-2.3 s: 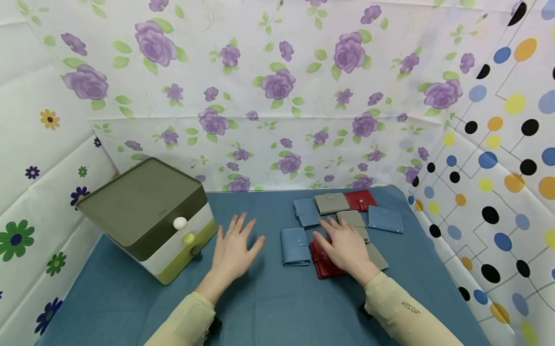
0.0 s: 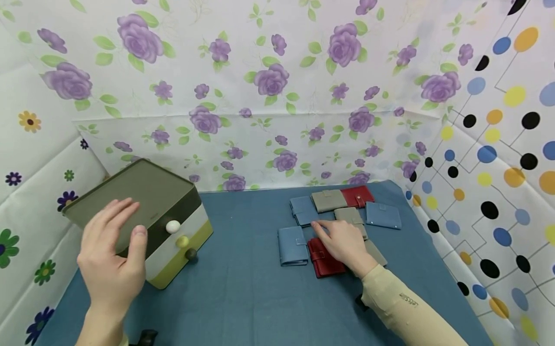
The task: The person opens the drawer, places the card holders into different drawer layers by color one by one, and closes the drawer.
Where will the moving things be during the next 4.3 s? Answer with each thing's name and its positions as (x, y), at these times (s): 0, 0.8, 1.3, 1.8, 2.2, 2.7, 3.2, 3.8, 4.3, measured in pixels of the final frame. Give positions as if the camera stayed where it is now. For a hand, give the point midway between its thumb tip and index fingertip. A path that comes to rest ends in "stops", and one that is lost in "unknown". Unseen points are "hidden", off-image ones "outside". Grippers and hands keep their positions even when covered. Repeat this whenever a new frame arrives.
left hand: (138, 212) (81, 224) (93, 228) (96, 229) unknown

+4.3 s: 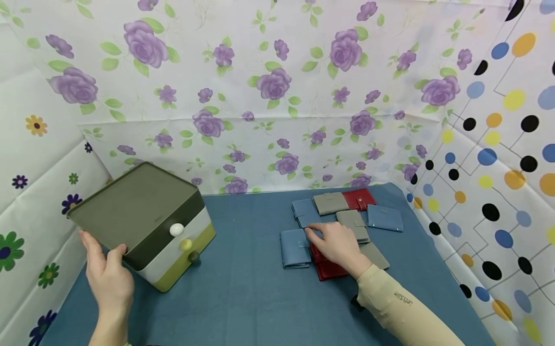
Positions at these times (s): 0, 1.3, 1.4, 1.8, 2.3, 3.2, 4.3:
three-tier drawer box: (150, 222) (183, 216) (188, 215) (205, 209) (217, 204) (228, 195) (229, 196)
olive drawer with white knob: (168, 229) (193, 230) (196, 229) (210, 224) (221, 218) (227, 209) (228, 209)
left hand: (101, 234) (132, 218) (137, 215) (157, 203) (172, 193) (188, 178) (190, 182)
right hand: (303, 228) (291, 224) (290, 222) (278, 211) (265, 195) (263, 183) (263, 186)

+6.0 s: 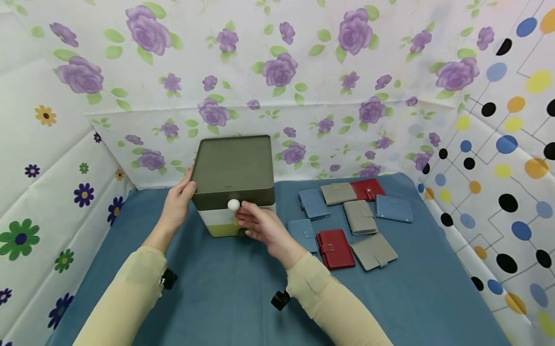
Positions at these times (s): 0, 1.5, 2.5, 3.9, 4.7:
olive drawer with white knob: (234, 199) (234, 199) (233, 202) (232, 211) (231, 213)
right hand: (238, 207) (230, 206) (230, 210) (230, 228) (231, 234)

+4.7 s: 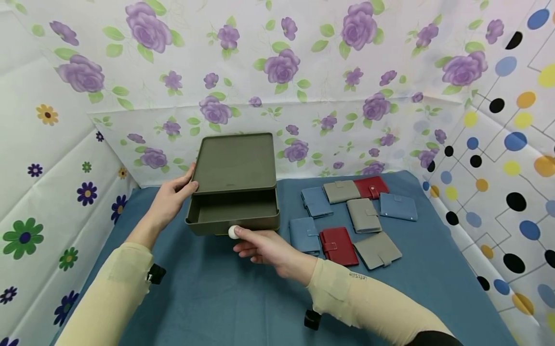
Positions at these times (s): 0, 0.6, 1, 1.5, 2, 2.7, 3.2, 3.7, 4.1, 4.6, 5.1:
right hand: (234, 233) (233, 238) (234, 241) (232, 248) (231, 250) (235, 264) (261, 261) (285, 245) (300, 237) (316, 225) (331, 221)

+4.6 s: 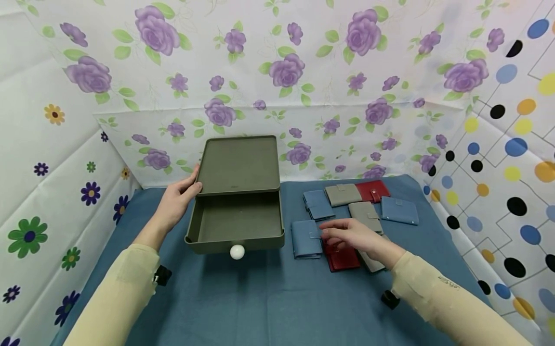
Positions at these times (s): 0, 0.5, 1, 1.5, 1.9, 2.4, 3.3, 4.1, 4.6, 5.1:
right hand: (318, 227) (334, 224) (347, 242) (364, 253) (370, 254) stops

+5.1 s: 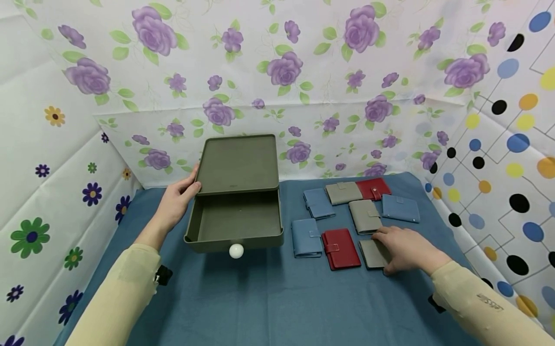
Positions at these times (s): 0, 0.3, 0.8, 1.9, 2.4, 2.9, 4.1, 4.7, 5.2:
gray card holder: (377, 252) (378, 251) (378, 247) (376, 241) (373, 239) (368, 234) (347, 216) (332, 208) (322, 204)
right hand: (371, 251) (372, 251) (371, 249) (367, 242) (363, 239) (359, 235) (338, 218) (323, 210) (314, 206)

